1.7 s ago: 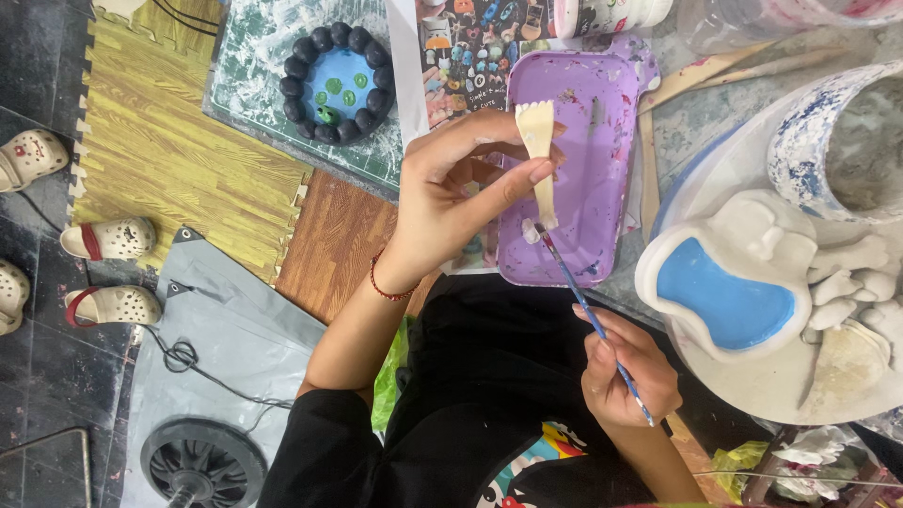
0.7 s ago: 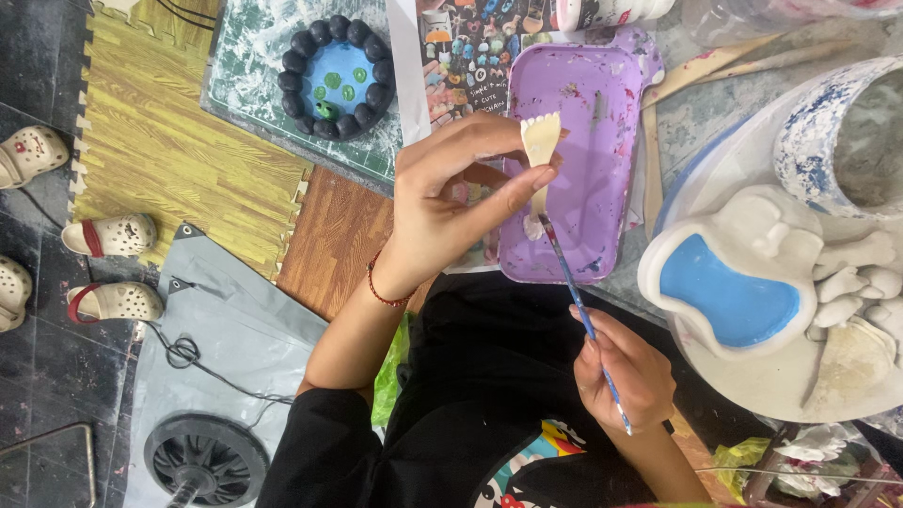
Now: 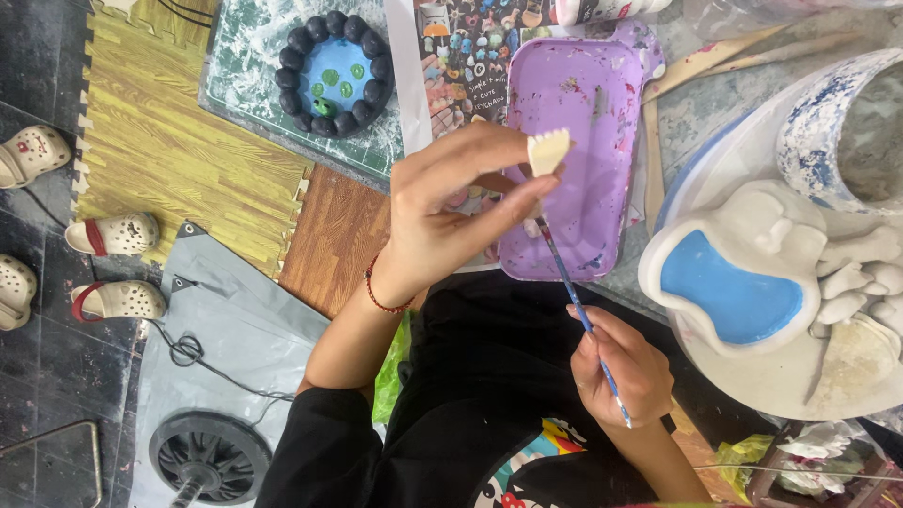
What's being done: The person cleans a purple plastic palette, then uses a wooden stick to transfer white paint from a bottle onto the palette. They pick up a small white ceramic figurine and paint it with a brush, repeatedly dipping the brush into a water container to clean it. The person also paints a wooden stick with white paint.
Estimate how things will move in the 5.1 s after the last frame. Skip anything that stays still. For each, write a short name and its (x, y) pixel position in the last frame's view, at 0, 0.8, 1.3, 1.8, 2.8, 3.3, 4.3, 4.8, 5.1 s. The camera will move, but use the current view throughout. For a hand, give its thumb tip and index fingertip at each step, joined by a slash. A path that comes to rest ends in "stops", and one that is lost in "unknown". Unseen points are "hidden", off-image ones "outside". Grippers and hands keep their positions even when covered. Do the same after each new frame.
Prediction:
wooden sculpting stick with serrated end: (542, 172) (509, 151) (513, 155) (516, 158) (497, 152) (495, 150) (478, 141) (488, 140) (490, 138)
thin blue paintbrush: (586, 320) (620, 340) (596, 332) (597, 329) (622, 311) (599, 303) (604, 342) (590, 329) (588, 332)
left hand: (543, 185)/(543, 148) (486, 121)/(493, 158) (506, 142)/(503, 176) (513, 153)/(506, 184) (454, 109)/(480, 159) (450, 108)/(478, 156) (426, 71)/(467, 116) (449, 82)/(477, 121) (449, 81)/(478, 115)
right hand: (587, 326)/(601, 329) (632, 365)/(661, 358) (602, 345)/(608, 343) (602, 339)/(610, 345) (642, 327)/(618, 338) (602, 317)/(619, 312) (610, 358)/(616, 344) (595, 338)/(601, 336) (595, 341)/(603, 350)

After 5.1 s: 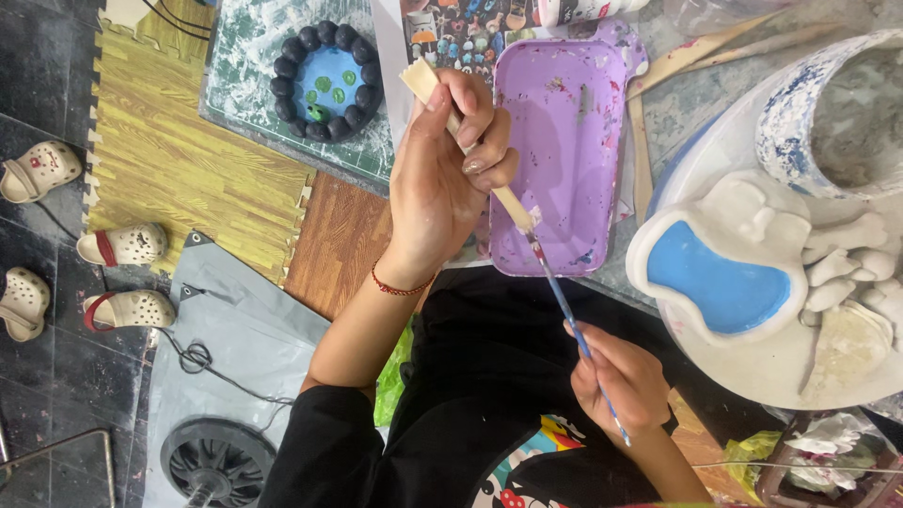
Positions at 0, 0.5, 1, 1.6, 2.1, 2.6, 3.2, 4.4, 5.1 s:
wooden sculpting stick with serrated end: (473, 147) (479, 146) (502, 98) (524, 66) (503, 33) stops
thin blue paintbrush: (578, 336) (584, 327) (891, 425) outside (725, 365) (575, 309) (573, 315) (563, 312) (554, 314)
left hand: (432, 92)/(461, 125) (438, 88)/(469, 118) (473, 20)/(497, 30) (494, 31)/outside (483, 71)/(457, 41) (476, 83)/(459, 58) (473, 89)/(458, 67) stops
right hand: (585, 344)/(594, 353) (589, 333)/(592, 330) (873, 372)/(838, 362) outside (728, 339)/(784, 347) (574, 321)/(595, 318) (568, 320)/(592, 320) (556, 311)/(580, 315) (548, 318)/(574, 323)

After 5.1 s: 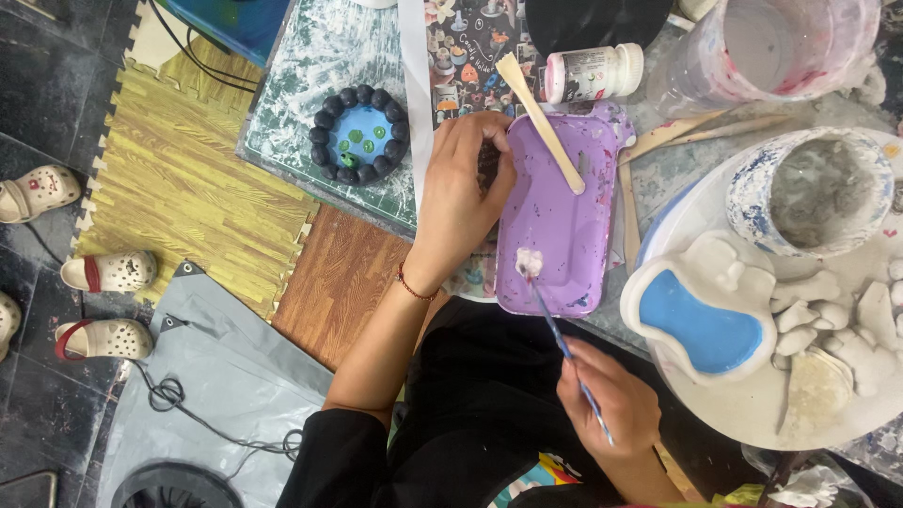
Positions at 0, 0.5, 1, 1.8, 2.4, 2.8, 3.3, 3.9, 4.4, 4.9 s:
thin blue paintbrush: (567, 354) (573, 357) (586, 355) (576, 355) (572, 357) (571, 355) (581, 349) (565, 358) (579, 363) (578, 355)
right hand: (562, 358)/(586, 363) (564, 353)/(587, 357) (582, 357)/(600, 360) (569, 347)/(590, 354) (562, 349)/(583, 355) (563, 349)/(586, 353) (571, 345)/(592, 352) (558, 356)/(579, 359) (568, 354)/(587, 358) (574, 356)/(593, 361)

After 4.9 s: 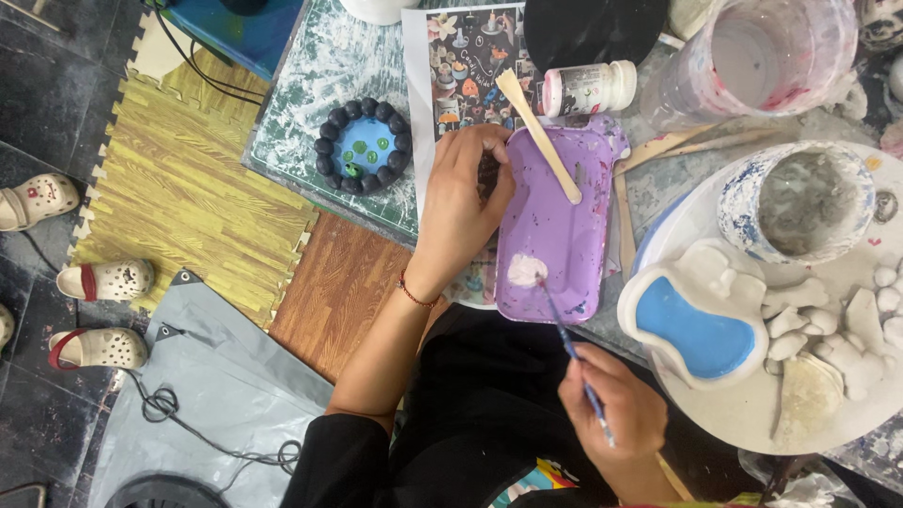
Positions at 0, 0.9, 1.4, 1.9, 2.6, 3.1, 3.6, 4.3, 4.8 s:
thin blue paintbrush: (576, 360) (566, 351) (587, 362) (577, 370) (582, 365) (596, 370) (582, 367) (574, 371) (573, 371)
right hand: (572, 361)/(590, 365) (561, 355)/(583, 360) (581, 361)/(603, 369) (570, 365)/(593, 373) (577, 360)/(598, 366) (589, 363)/(613, 371) (570, 365)/(591, 365) (562, 364)/(584, 367) (560, 363)/(582, 366)

